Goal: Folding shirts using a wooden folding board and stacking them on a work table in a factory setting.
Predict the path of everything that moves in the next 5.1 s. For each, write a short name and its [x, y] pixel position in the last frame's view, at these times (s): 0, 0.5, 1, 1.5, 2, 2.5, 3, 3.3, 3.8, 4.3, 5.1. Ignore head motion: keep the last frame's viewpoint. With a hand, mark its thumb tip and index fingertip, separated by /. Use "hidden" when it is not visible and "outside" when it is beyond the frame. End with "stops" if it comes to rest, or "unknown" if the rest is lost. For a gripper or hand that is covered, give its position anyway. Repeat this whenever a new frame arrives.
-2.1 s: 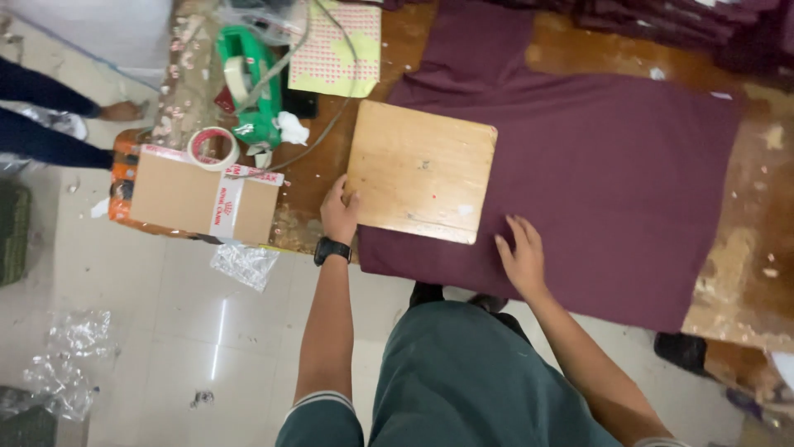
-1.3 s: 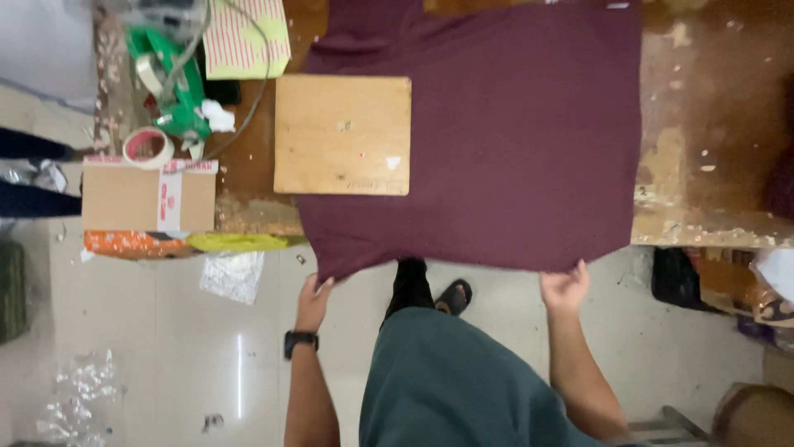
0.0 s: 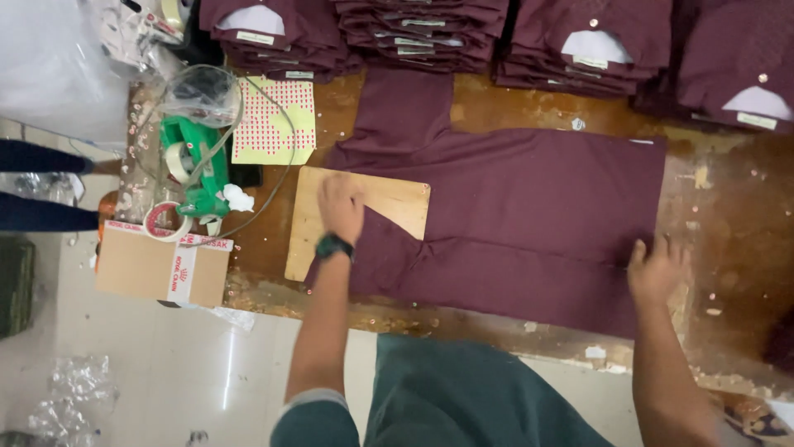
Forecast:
wooden folding board: [372, 205] [372, 205] [372, 205] [372, 205] [372, 205] [372, 205] [372, 205] [372, 205] [372, 205] [322, 209] [444, 281]
maroon shirt with embroidered placket: [496, 223] [492, 218] [483, 256] [474, 261] [476, 261] [456, 246] [430, 256] [419, 255] [347, 249] [338, 248] [368, 261]
left hand: [358, 189]/[351, 177] [367, 130]/[356, 131] [345, 244]/[338, 235] [430, 265]/[431, 244] [527, 303]/[521, 278] [627, 329]/[625, 321] [474, 309]/[469, 306] [523, 333]/[502, 300] [318, 288]/[319, 287] [293, 292]/[295, 294] [373, 330]/[364, 324]
right hand: [640, 244]/[654, 232] [623, 163]/[625, 152] [641, 294]/[646, 281] [563, 298]/[574, 280] [663, 252]/[676, 253] [638, 222]/[643, 212] [549, 259]/[533, 255] [541, 270]/[531, 266] [302, 238]/[304, 230] [351, 192]/[354, 172] [432, 237]/[438, 221]

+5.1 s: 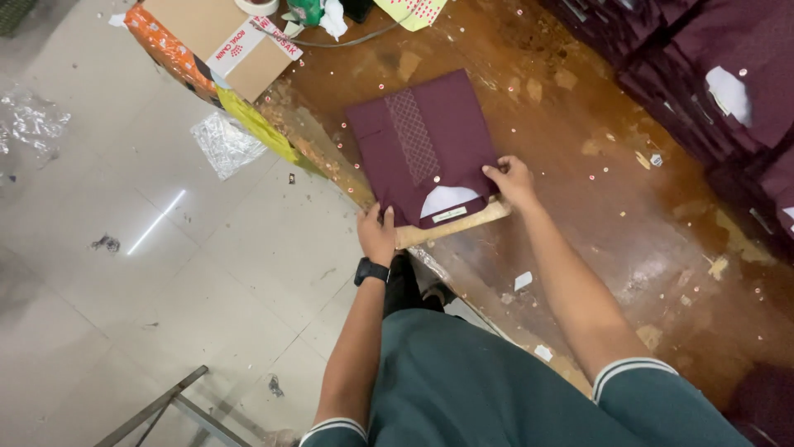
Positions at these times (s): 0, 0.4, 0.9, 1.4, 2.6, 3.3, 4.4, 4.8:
wooden folding board: [454, 226] [456, 226] [526, 233] [623, 192] stops
maroon shirt with embroidered placket: [422, 149] [427, 151] [446, 152] [433, 155] outside outside stops
left hand: [388, 208]/[380, 201] [393, 210]/[385, 212] [431, 224]/[417, 224] [400, 215]/[389, 209] outside [436, 126]/[443, 106] [424, 274]/[433, 249] [423, 275]/[433, 249]
right hand: [487, 168]/[498, 161] [502, 214]/[504, 214] [556, 287]/[553, 289] [555, 199]/[566, 195] outside [478, 140]/[487, 121] [439, 265]/[452, 235] [439, 265]/[451, 234]

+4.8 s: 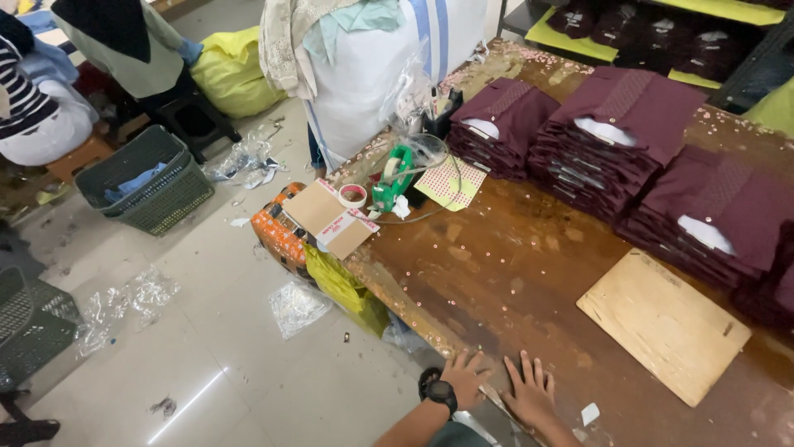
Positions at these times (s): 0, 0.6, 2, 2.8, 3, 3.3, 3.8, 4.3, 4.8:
maroon shirt with embroidered placket: hidden hidden hidden outside outside outside outside outside [531, 295]
left hand: [486, 398]/[491, 374] [481, 387]/[491, 369] outside outside outside outside outside [449, 403]/[456, 406] [405, 287]/[399, 274]
right hand: [500, 390]/[506, 360] [496, 389]/[505, 359] [381, 424]/[376, 405] outside outside outside outside outside [510, 224]/[526, 209]

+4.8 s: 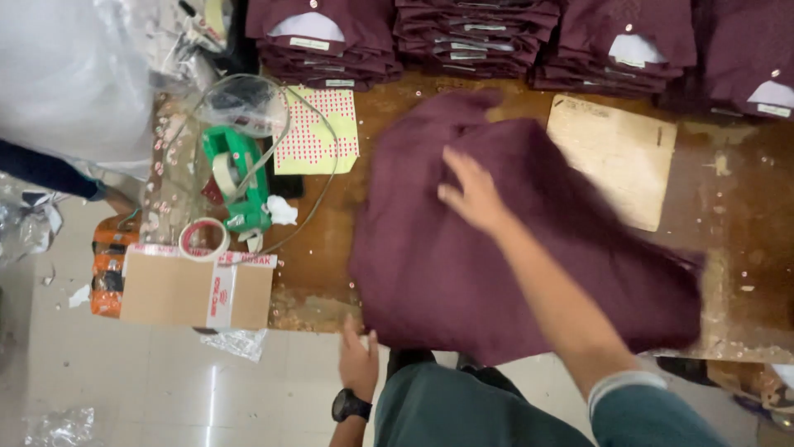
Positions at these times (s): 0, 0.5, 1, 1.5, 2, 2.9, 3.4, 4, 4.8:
wooden folding board: [617, 155] [617, 155] [617, 155] [617, 155] [762, 206] [414, 225] [407, 207] stops
maroon shirt with embroidered placket: [502, 242] [511, 232] [519, 221] [531, 225] [531, 225] [531, 225] [531, 225] [566, 258] [576, 190]
left hand: [374, 329]/[352, 312] [416, 216]/[407, 194] [437, 196]/[429, 173] [552, 200]/[545, 176] [531, 217]/[532, 195] [351, 275]/[337, 258] [345, 331]/[337, 326] [412, 370]/[395, 346] [423, 227]/[421, 206]
right hand: [448, 188]/[453, 153] [591, 250]/[616, 238] [669, 192]/[692, 179] [656, 190]/[660, 199] [741, 218]/[748, 214] [486, 279]/[493, 259] [639, 368]/[654, 369] [686, 365]/[685, 355] outside

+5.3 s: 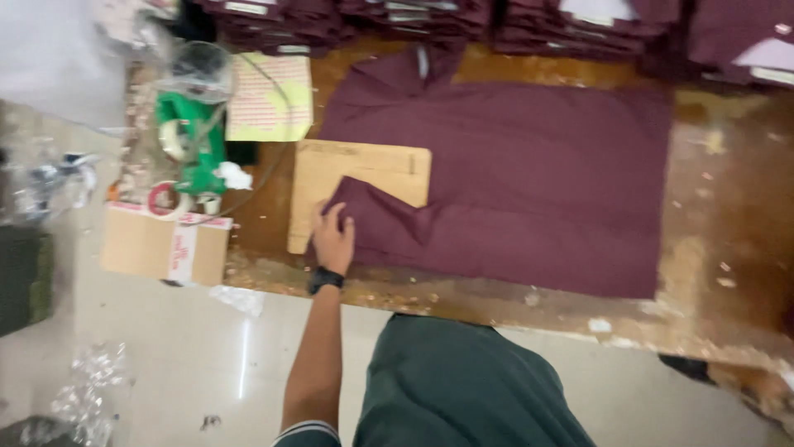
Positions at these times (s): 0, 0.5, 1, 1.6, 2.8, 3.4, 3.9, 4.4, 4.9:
maroon shirt with embroidered placket: [496, 186] [484, 128] [475, 140] [478, 208] [482, 214] [453, 214] [425, 224] [424, 222] [432, 221]
left hand: [345, 219]/[338, 203] [319, 170]/[313, 157] [354, 85]/[326, 55] [339, 204]/[330, 197] [477, 229]/[462, 207] [588, 285]/[577, 270] [510, 286]/[490, 279] [543, 283]/[543, 254] [545, 280]/[542, 251]

